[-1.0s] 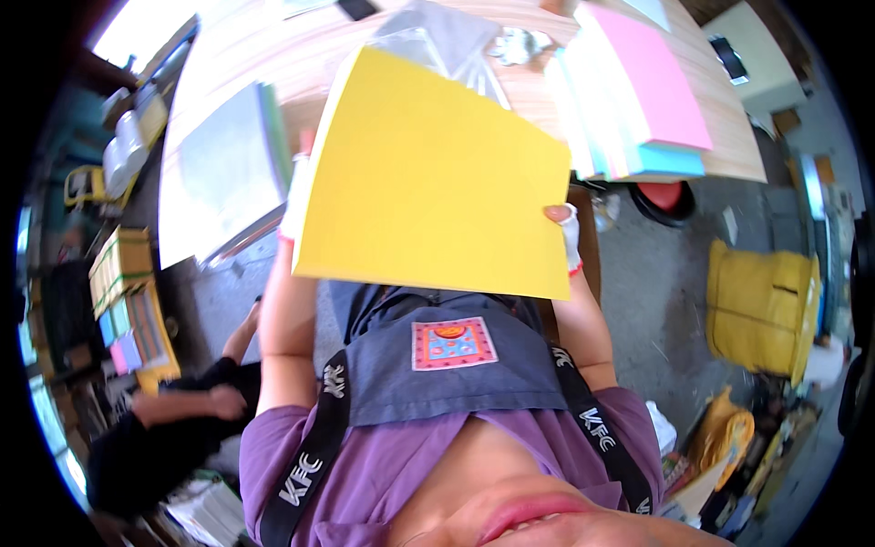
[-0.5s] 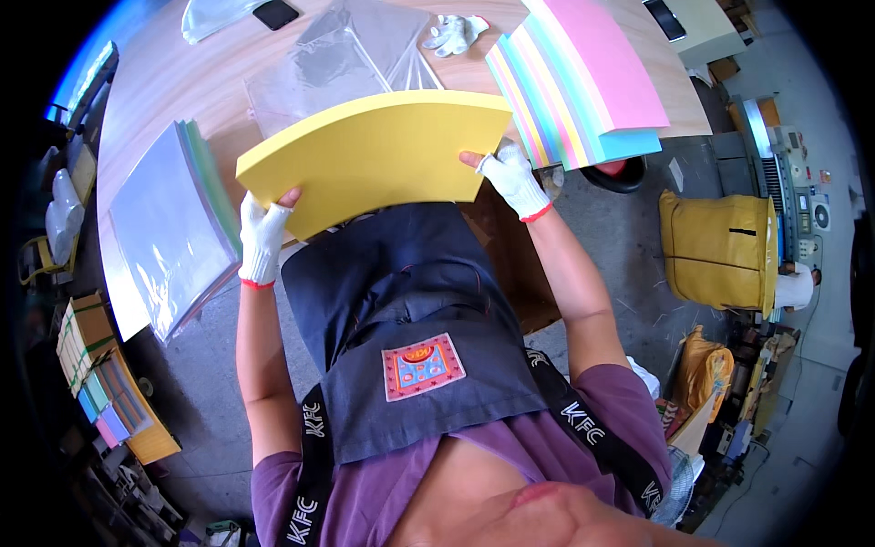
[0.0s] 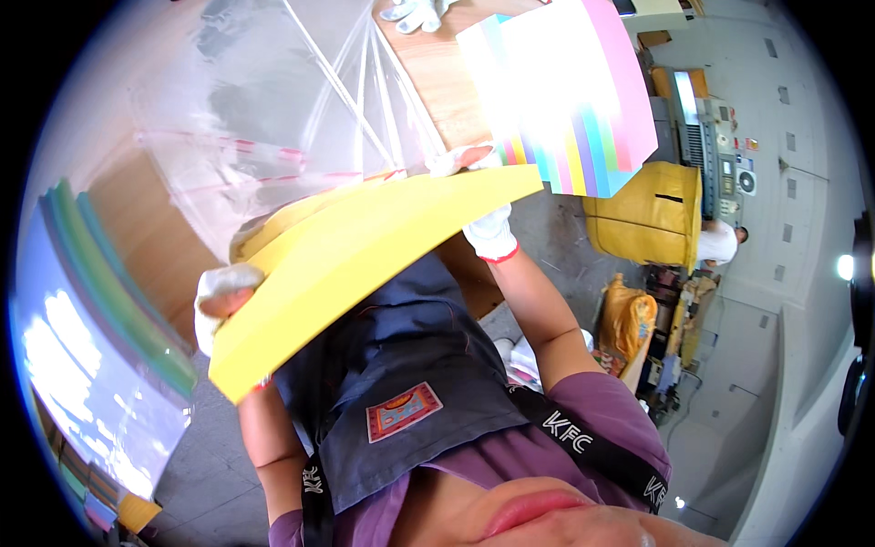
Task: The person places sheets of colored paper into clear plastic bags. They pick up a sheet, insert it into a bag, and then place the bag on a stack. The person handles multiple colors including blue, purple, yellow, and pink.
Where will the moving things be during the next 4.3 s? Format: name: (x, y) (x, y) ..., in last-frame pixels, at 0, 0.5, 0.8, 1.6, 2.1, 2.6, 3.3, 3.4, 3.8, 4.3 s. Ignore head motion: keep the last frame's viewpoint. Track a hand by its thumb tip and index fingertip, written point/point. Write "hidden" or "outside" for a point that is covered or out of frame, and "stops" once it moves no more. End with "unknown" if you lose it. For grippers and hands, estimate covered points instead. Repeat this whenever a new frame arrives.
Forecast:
stack of yellow paper: (362, 260) (360, 262) (361, 264) (351, 270) (350, 276) (353, 281) (348, 217) (336, 207) (319, 196) (307, 186)
left hand: (238, 289)/(243, 292) (254, 312)/(256, 301) (252, 314)/(256, 301) (258, 309)/(259, 294) (262, 308)/(269, 296) (270, 297)/(272, 286) (271, 273)/(225, 254) (263, 265)/(215, 249) (237, 254)/(208, 237) (224, 246)/(194, 223)
right hand: (466, 179)/(461, 165) (465, 163)/(471, 164) (471, 164)/(474, 162) (467, 165)/(473, 160) (472, 157)/(476, 158) (470, 153)/(476, 156) (423, 182)/(429, 143) (418, 178)/(425, 140) (408, 182)/(407, 143) (403, 176)/(401, 139)

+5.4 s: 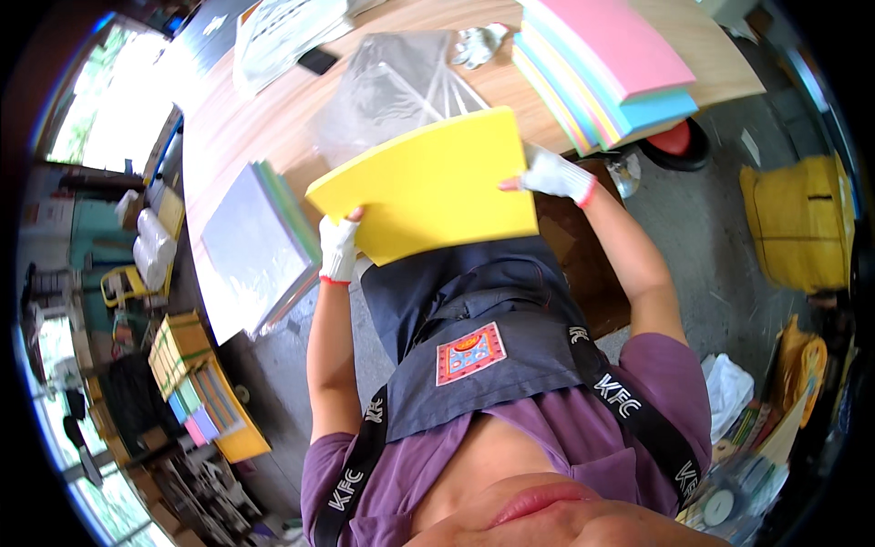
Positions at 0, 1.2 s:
stack of yellow paper: (431, 185) (475, 207)
right hand: (500, 184)/(494, 161) (547, 214)/(529, 204)

